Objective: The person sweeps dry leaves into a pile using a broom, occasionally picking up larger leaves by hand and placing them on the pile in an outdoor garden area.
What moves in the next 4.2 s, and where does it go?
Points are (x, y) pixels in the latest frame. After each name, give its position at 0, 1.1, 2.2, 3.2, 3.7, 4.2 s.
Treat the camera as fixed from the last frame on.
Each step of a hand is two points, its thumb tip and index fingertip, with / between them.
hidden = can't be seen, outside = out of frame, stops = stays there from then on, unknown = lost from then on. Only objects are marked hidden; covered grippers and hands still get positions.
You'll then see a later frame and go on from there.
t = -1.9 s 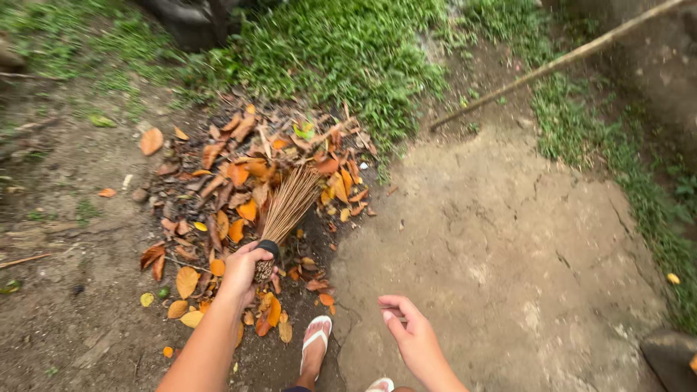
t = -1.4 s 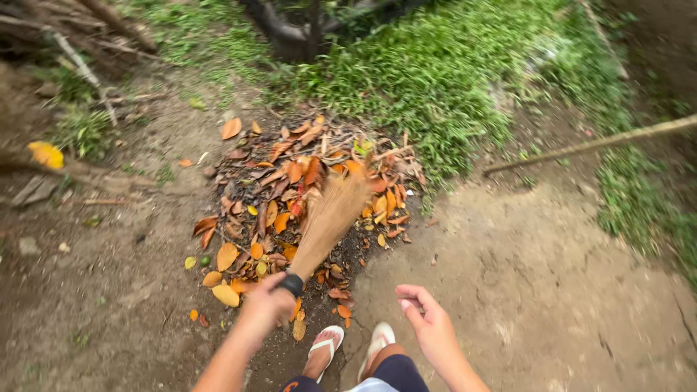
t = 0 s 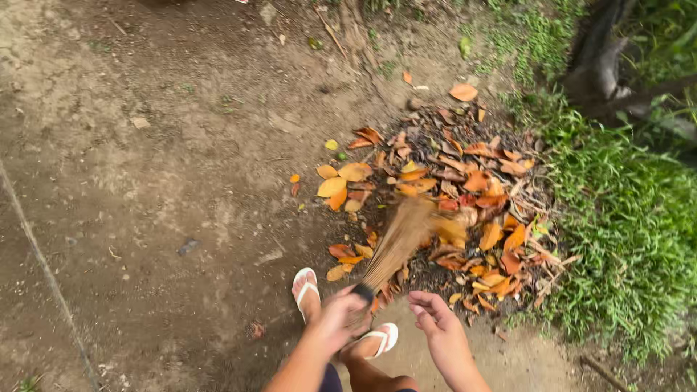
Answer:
stick broom with black band: (389, 258) (330, 193) (262, 157) (264, 172) (166, 96) (64, 25)
pile of dry orange and brown leaves: (457, 207) (462, 183) (416, 197) (393, 219) (403, 225) (403, 225)
left hand: (362, 301)/(369, 289) (292, 237)/(302, 224) (265, 187)/(262, 183) (216, 189)/(223, 188) (142, 138)/(154, 132) (58, 60)/(63, 61)
right hand: (419, 311)/(412, 297) (395, 253)/(389, 245) (377, 214)/(375, 204) (195, 195)/(195, 184) outside outside

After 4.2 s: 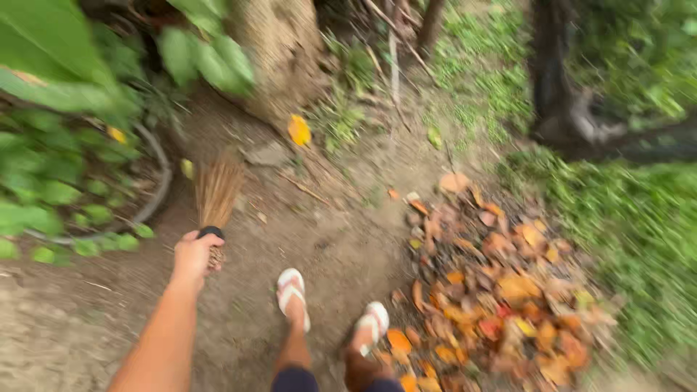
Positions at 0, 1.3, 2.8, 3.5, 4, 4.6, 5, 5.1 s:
stick broom with black band: (216, 207) (269, 206) (318, 175) (354, 214) (364, 211) (350, 238) (408, 239) (391, 207)
pile of dry orange and brown leaves: (501, 289) (501, 289) (501, 289) (501, 289) (501, 289) (501, 289) (535, 275) (538, 270)
bright yellow leaf: (298, 130) (298, 130) (340, 113) (385, 163) (379, 173) (467, 187) stops
left hand: (223, 238)/(218, 233) (243, 249)/(247, 239) (309, 218)/(302, 198) (314, 232)/(321, 223) (375, 247)/(367, 239) (356, 276)/(347, 267) (371, 266)/(373, 254) (372, 240)/(372, 233)
right hand: outside/(329, 391) (379, 269)/(378, 251) (380, 270)/(387, 252) (406, 286)/(411, 267) (441, 306)/(446, 290) (457, 306)/(463, 293) (467, 290)/(473, 276) (473, 283)/(478, 270)

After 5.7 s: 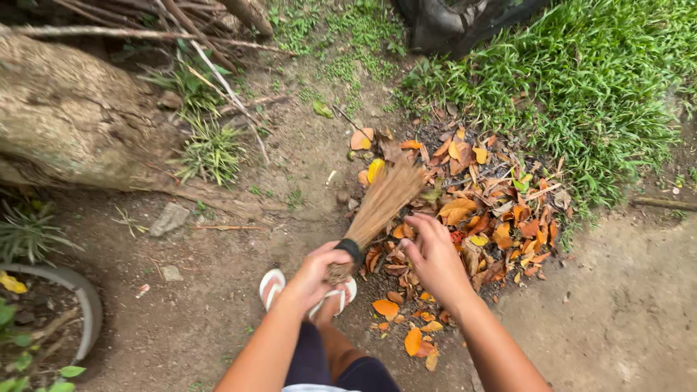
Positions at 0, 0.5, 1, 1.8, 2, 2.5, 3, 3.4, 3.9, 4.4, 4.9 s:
stick broom with black band: (370, 218) (294, 173) (376, 198) (364, 145) (350, 145) (365, 154) (392, 121) (402, 236) (413, 372) (432, 273) (468, 202)
pile of dry orange and brown leaves: (457, 212) (450, 191) (458, 176) (455, 165) (453, 155) (443, 176) (444, 167) (444, 167) (444, 167) (475, 149) (481, 175)
bright yellow leaf: (376, 170) (365, 155) (378, 154) hidden hidden hidden (409, 122) stops
left hand: (343, 259)/(348, 249) (304, 209)/(304, 212) (352, 232)/(351, 223) (347, 182)/(345, 172) (302, 164)/(314, 159) (350, 186)/(344, 175) (350, 151)/(357, 145) (373, 234)/(368, 240) (390, 370)/(386, 370) (414, 261)/(408, 260) (441, 202)/(437, 198)
right hand: (403, 241)/(409, 218) (399, 212)/(405, 188) (399, 194)/(406, 172) (396, 168)/(405, 153) (397, 167)/(408, 153) (387, 179)/(402, 170) (394, 222)/(415, 216) (392, 298)/(415, 305) (421, 368)/(445, 375) (461, 383)/(479, 386) (482, 374)/(499, 368)

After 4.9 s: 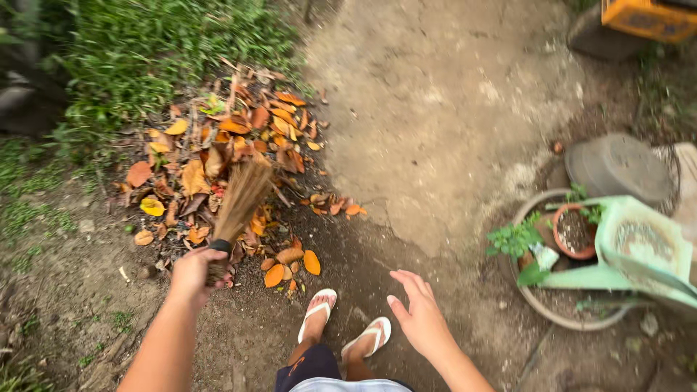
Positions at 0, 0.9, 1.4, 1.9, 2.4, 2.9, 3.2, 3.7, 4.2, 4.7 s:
stick broom with black band: (234, 216) (332, 279) (264, 251) (244, 243) (371, 227) (362, 222) (321, 206) (273, 188) (312, 172) (371, 180)
pile of dry orange and brown leaves: (218, 174) (194, 175) (212, 178) (245, 196) (245, 196) (238, 186) (240, 181) (242, 175) stops
left hand: (220, 254)/(220, 249) (319, 299)/(320, 298) (248, 284)/(247, 277) (230, 306)/(222, 284) (377, 265)/(362, 249) (347, 236)/(348, 238) (312, 232)/(311, 231) (263, 229)/(262, 226) (328, 225)/(304, 214) (378, 206)/(370, 205)
right hand: (391, 300)/(393, 274) (381, 289)/(382, 263) (373, 290)/(374, 264) (379, 279)/(379, 255) (428, 250)/(423, 229) (453, 224)/(447, 207) (447, 213)/(439, 195) (453, 189)/(446, 169) (462, 179)/(455, 158) (478, 184)/(474, 163)

